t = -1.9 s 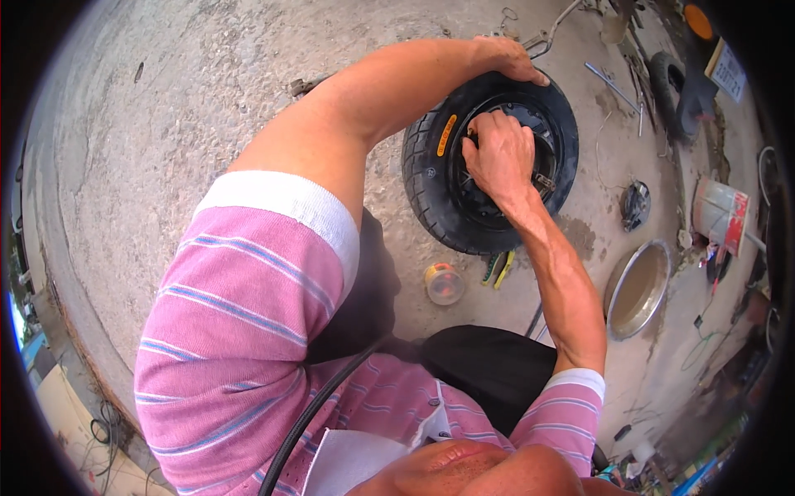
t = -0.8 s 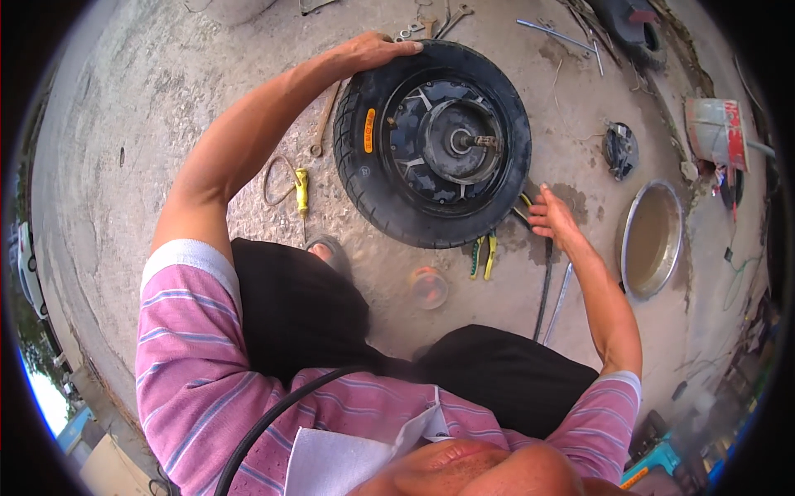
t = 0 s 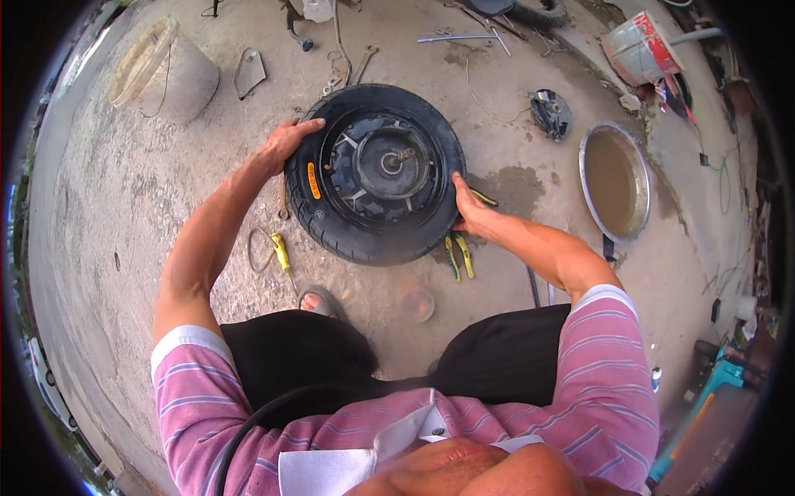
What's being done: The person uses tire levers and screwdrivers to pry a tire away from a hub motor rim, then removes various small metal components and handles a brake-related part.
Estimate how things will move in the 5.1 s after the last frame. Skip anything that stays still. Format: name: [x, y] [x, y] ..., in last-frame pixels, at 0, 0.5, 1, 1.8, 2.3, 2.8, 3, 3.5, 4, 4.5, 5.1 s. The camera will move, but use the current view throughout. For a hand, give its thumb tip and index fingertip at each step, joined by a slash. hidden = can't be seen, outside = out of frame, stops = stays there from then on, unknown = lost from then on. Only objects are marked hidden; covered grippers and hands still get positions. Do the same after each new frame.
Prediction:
black tire on hub motor wheel: [375, 174] [444, 136] [485, 127] [492, 130] [498, 125] [488, 128] [486, 128] [487, 126] [480, 128] [480, 132] [471, 132]
left hand: [321, 121]/[317, 127] [378, 109]/[370, 120] [437, 91]/[413, 100] [434, 77]/[417, 95] [447, 81]/[421, 93] [436, 81]/[411, 94] [434, 81]/[413, 95] [450, 86]/[425, 93] [436, 91]/[420, 90] [422, 99]/[412, 92] [406, 97]/[410, 105]
right hand: [455, 171]/[445, 189] [518, 116]/[515, 128] [583, 135]/[575, 144] [512, 59]/[485, 72] [625, 200]/[622, 206] [604, 148]/[607, 164] [528, 122]/[517, 138] [596, 181]/[590, 185] [605, 169]/[604, 175] [565, 93]/[557, 97] [601, 162]/[602, 172]

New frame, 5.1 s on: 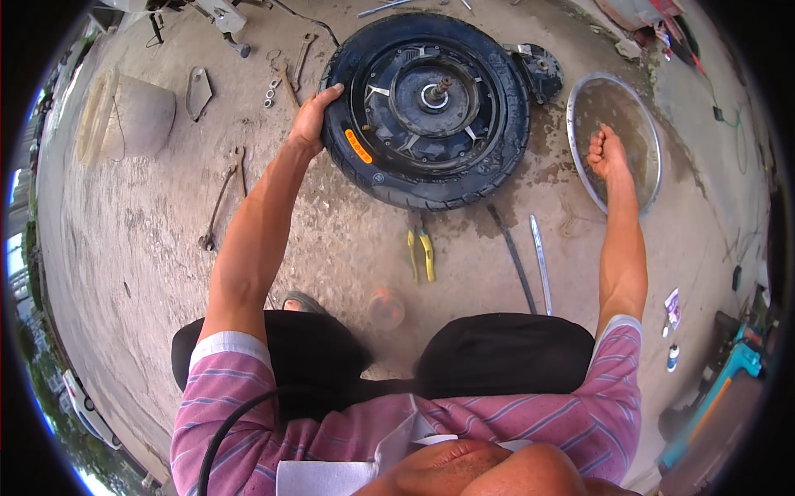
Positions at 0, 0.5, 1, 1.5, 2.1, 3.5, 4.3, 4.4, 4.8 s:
black tire on hub motor wheel: [427, 110] [427, 105] [424, 109] [430, 95] [429, 94] [417, 113] [426, 106] [427, 104] [441, 96]
left hand: [340, 89]/[351, 94] [346, 83]/[358, 90] [342, 88]/[356, 94] [340, 87]/[358, 88] [341, 94]/[354, 94] [335, 115]/[352, 120] [352, 80]/[364, 90] [353, 77]/[363, 90] [377, 71]/[370, 90]
right hand: [600, 123]/[602, 136] [501, 124]/[499, 117] [498, 143]/[487, 137] [493, 129]/[484, 125] [486, 134]/[478, 131] [473, 168]/[472, 163] [492, 149]/[481, 148] [495, 144]/[484, 144] [519, 131]/[502, 136]

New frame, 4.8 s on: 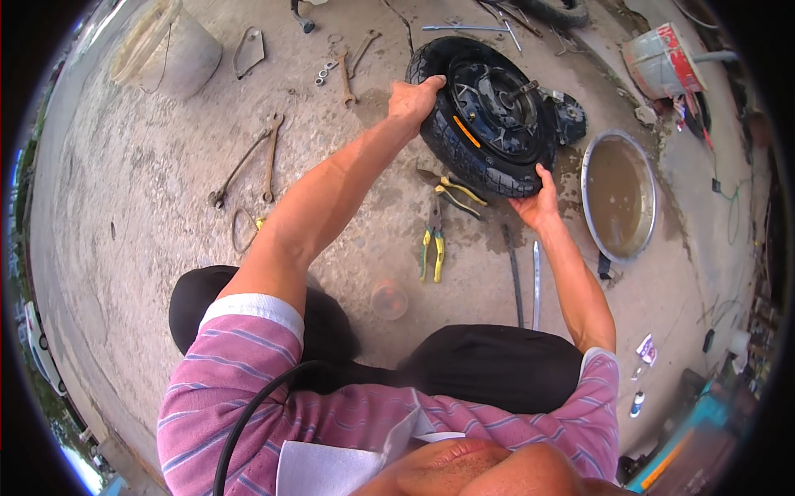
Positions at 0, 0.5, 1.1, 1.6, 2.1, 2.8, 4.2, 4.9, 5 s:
small metal valve core tool: hidden hidden hidden hidden [263, 154] [296, 161] hidden hidden hidden
left hand: [436, 81]/[420, 95] [449, 83]/[410, 97] [460, 98]/[414, 102] [279, 70]/[277, 74] [269, 164]/[271, 159] [301, 171]/[300, 167] [267, 109]/[271, 102] [288, 94]/[289, 94] [303, 89]/[303, 87]
right hand: [538, 164]/[521, 166] [537, 170]/[520, 178] [540, 181]/[532, 194] [555, 188]/[545, 193] [566, 221]/[565, 221] [520, 309]/[528, 307] [528, 311]/[529, 312] [557, 266]/[558, 268] [558, 237]/[564, 243]

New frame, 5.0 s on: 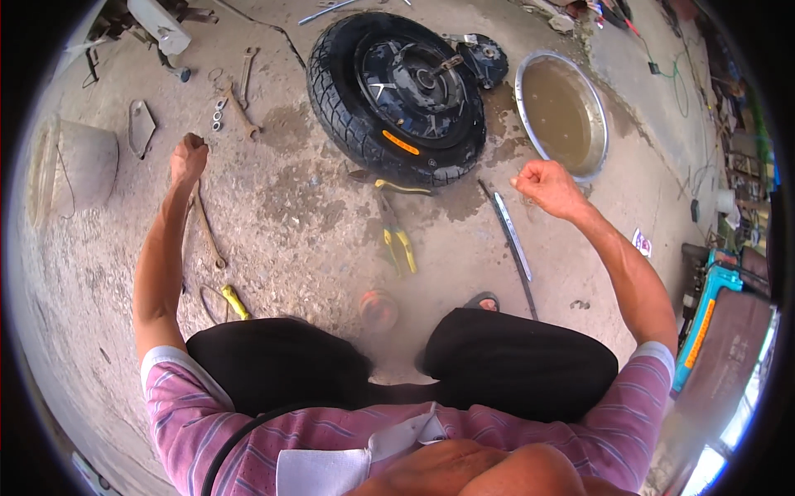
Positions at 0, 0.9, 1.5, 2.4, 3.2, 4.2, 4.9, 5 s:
small metal valve core tool: hidden [388, 117] [397, 117] hidden hidden [386, 100] [396, 94] [395, 97]
left hand: [202, 145]/[201, 144] [384, 113]/[389, 104] [399, 117]/[394, 106] [405, 120]/[407, 110] [392, 119]/[390, 110] [377, 113]/[379, 105] [390, 102]/[387, 91] [386, 101]/[384, 92]
right hand: [514, 186]/[522, 188] [430, 154]/[434, 156] [431, 146]/[437, 149] [404, 115]/[406, 105] [406, 113]/[402, 105] [391, 116]/[389, 107] stops

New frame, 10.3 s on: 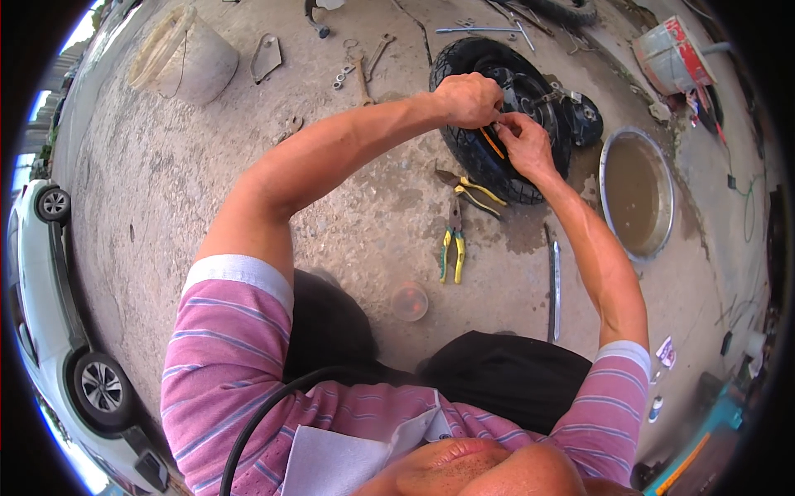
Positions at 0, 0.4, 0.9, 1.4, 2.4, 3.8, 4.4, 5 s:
small metal valve core tool: hidden hidden hidden hidden hidden [393, 128] [406, 192] [374, 146]
left hand: [496, 115]/[493, 109] [501, 118]/[498, 108] [500, 117]/[494, 106] [498, 116]/[494, 109] [500, 105]/[485, 102] [393, 117]/[386, 124] [401, 195]/[411, 193] [364, 157]/[365, 156]
right hand: [499, 126]/[501, 120] [499, 126]/[502, 120] [499, 126]/[501, 119] [498, 125]/[499, 117] [498, 127]/[496, 117] [500, 119]/[503, 120] [408, 192]/[422, 193] [405, 213]/[413, 217]

